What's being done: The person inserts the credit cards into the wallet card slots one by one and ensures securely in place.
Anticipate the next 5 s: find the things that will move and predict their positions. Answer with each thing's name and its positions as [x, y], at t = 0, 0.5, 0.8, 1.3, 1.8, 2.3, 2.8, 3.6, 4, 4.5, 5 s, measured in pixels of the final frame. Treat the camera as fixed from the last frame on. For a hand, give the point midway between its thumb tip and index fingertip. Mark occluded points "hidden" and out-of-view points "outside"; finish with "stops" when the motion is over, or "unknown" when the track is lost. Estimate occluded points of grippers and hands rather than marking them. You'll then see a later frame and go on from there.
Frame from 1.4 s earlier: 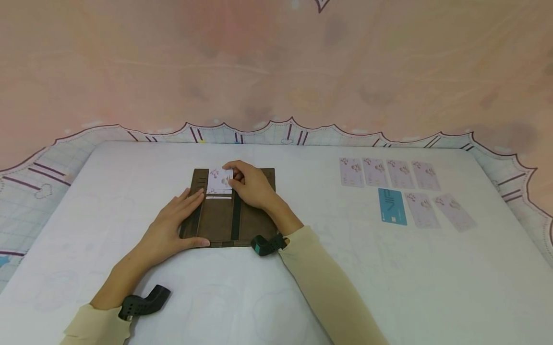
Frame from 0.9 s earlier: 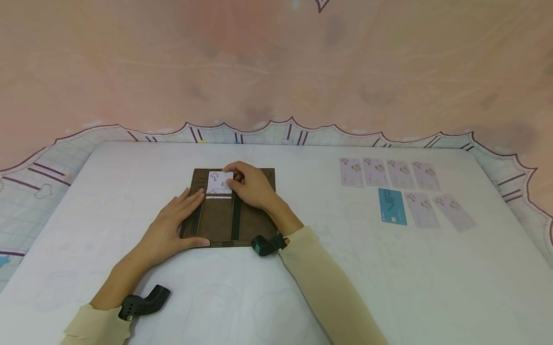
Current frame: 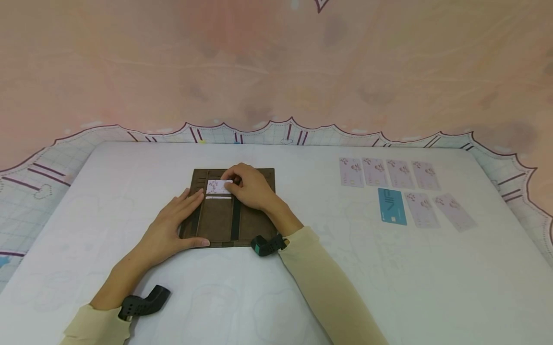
right hand: [219, 182] [216, 183] [216, 183] [218, 184] [223, 183] [224, 180] [274, 155] [341, 150] [344, 160] [341, 169] [342, 165]

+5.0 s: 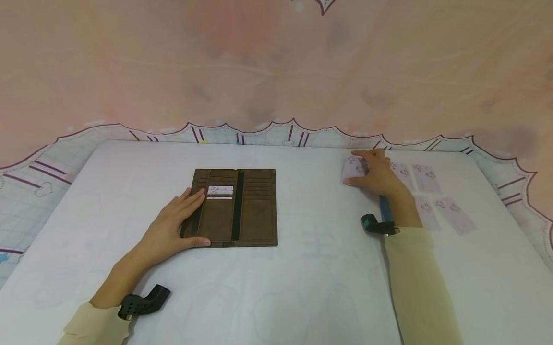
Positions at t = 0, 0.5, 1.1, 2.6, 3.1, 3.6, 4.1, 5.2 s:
pale pink floral card: [353, 171] [352, 167] [346, 163] [262, 155] [242, 155] [234, 159] [228, 165] [226, 169]
right hand: [343, 167] [341, 163] [340, 152] [264, 142] [245, 145] [239, 149] [234, 154] [230, 161]

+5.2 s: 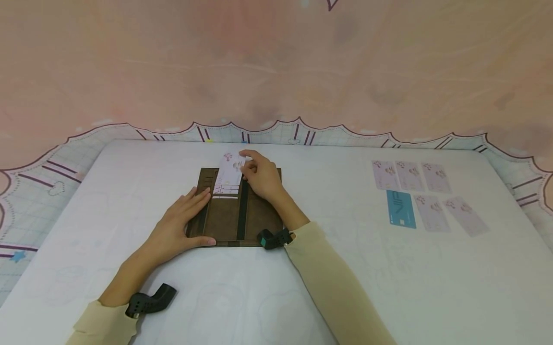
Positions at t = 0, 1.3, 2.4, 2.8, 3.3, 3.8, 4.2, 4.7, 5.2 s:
pale pink floral card: [231, 169] [228, 172] [228, 174] [227, 176] [226, 178] [227, 179] stops
right hand: [235, 160] [230, 163] [229, 171] [229, 173] [229, 173] [230, 175] stops

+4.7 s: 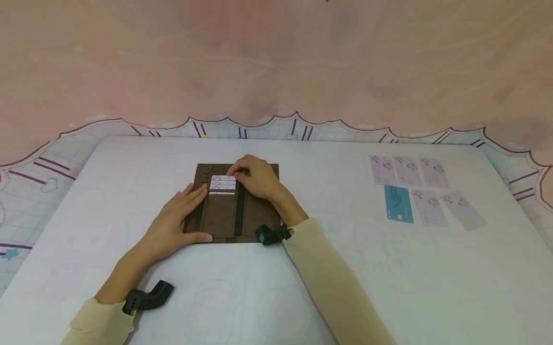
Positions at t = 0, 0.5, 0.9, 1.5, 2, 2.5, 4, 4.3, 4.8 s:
right hand: [227, 174] [228, 175] [230, 175] [230, 175] [227, 172] [270, 149] [378, 164] stops

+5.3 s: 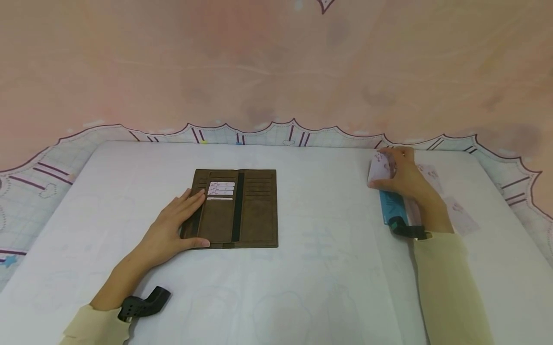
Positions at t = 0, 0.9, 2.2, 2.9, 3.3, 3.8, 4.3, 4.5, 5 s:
pale pink floral card: [380, 170] [377, 154] [265, 150] [234, 155] [231, 158] [229, 161] [228, 164] stops
right hand: [367, 165] [377, 141] [269, 143] [240, 148] [237, 150] [234, 153] [233, 156] [231, 157] [229, 159]

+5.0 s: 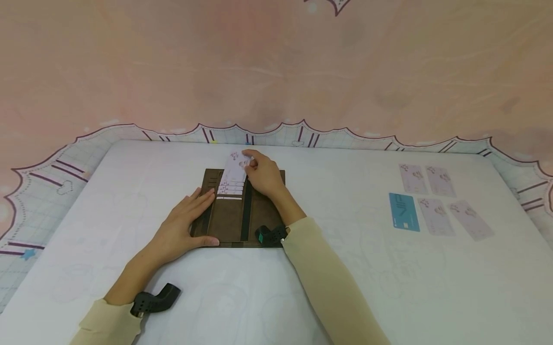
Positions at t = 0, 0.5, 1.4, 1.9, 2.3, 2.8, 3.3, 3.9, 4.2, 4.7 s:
pale pink floral card: [236, 167] [234, 169] [232, 171] [233, 172] [232, 173] [232, 175] [232, 176] stops
right hand: [238, 159] [235, 160] [233, 167] [233, 168] [233, 169] [234, 171] stops

